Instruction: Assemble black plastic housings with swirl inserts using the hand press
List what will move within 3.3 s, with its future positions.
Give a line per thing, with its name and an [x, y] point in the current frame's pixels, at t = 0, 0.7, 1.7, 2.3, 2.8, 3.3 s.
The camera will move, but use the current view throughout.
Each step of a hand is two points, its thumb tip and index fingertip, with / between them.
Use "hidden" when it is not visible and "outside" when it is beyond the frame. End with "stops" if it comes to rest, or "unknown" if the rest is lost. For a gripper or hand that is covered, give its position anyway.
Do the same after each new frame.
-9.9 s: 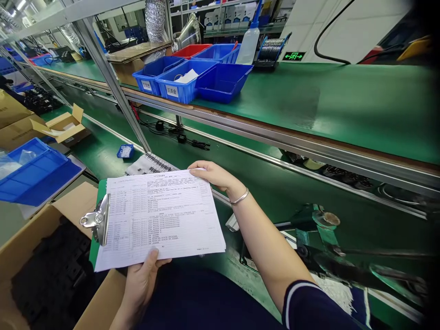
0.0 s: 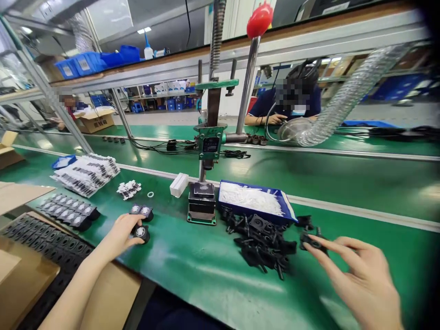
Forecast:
black plastic cover with nozzle: hidden [230, 273] [209, 266] [207, 261] [203, 178] [205, 174]
black housing with white swirl insert: [140, 234] [207, 267] [199, 262] [202, 260] [200, 184] [201, 180]
press lever with red knob: [250, 69] [250, 69] [250, 69] [250, 69] [250, 69] [289, 107]
left hand: [142, 238]/[147, 221] [210, 282]/[207, 244] [210, 279]/[208, 246] [207, 272]/[208, 248] [206, 184]/[202, 176] [208, 182]/[203, 174]

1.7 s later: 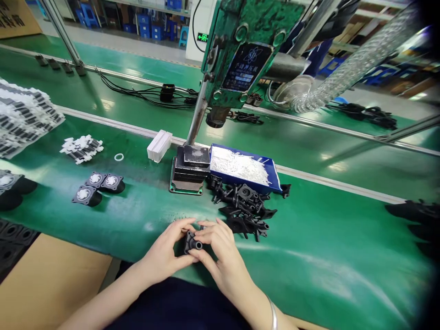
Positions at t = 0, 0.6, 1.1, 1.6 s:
black plastic cover with nozzle: [195, 244] [193, 241] [196, 140] [198, 134]
black housing with white swirl insert: [185, 245] [192, 249] [195, 150] [196, 143]
left hand: [196, 257]/[195, 223] [193, 253]/[196, 227] [204, 151]/[197, 136] [205, 147]/[197, 133]
right hand: [193, 250]/[196, 245] [192, 259]/[196, 237] unknown

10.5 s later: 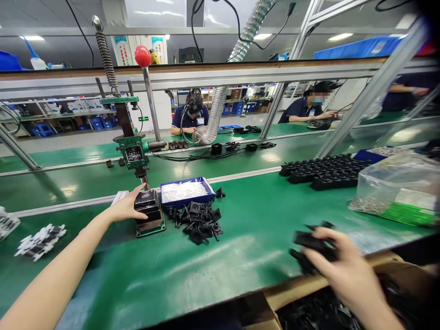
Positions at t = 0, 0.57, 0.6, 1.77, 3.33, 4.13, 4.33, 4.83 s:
handful of black plastic covers: [313, 247] [223, 215] [224, 215] [225, 215] [222, 223] stops
black housing with white swirl insert: hidden hidden hidden [62, 258] [101, 259] [176, 272] [175, 272] [166, 278]
black plastic cover with nozzle: hidden hidden hidden hidden [226, 219] [194, 264] [195, 265] [170, 263]
left hand: [148, 215]/[146, 183] [149, 214]/[146, 184] [149, 214]/[146, 184] [149, 203]/[146, 193] [108, 264]/[108, 251] [179, 282]/[179, 262] [179, 282]/[177, 263] [179, 285]/[175, 265]
right hand: [286, 235]/[290, 227] [222, 216]/[218, 208] [222, 217]/[218, 208] [220, 216]/[218, 207] [225, 223]/[219, 219] [193, 268]/[195, 261] [192, 269]/[193, 263] [171, 272]/[172, 262]

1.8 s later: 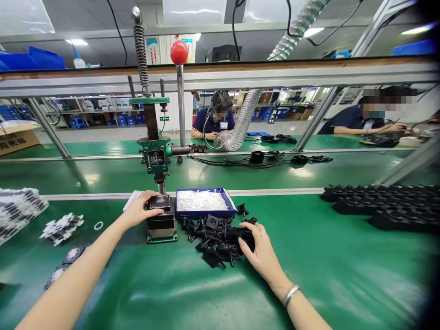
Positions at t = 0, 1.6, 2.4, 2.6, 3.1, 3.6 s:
handful of black plastic covers: [247, 237] [244, 247] stops
black housing with white swirl insert: [75, 254] [110, 260] [185, 295] [184, 295] [174, 299] [174, 298]
black plastic cover with nozzle: hidden [250, 244] [206, 289] [208, 291] [181, 287] [181, 290]
left hand: [163, 210]/[161, 197] [116, 267]/[118, 252] [188, 309]/[190, 284] [187, 309]/[187, 284] [187, 312]/[185, 287] [186, 311]/[184, 279]
right hand: [241, 237]/[240, 226] [249, 249]/[241, 241] [204, 295]/[207, 287] [204, 295]/[205, 288] [181, 299]/[184, 287] [179, 299]/[181, 290]

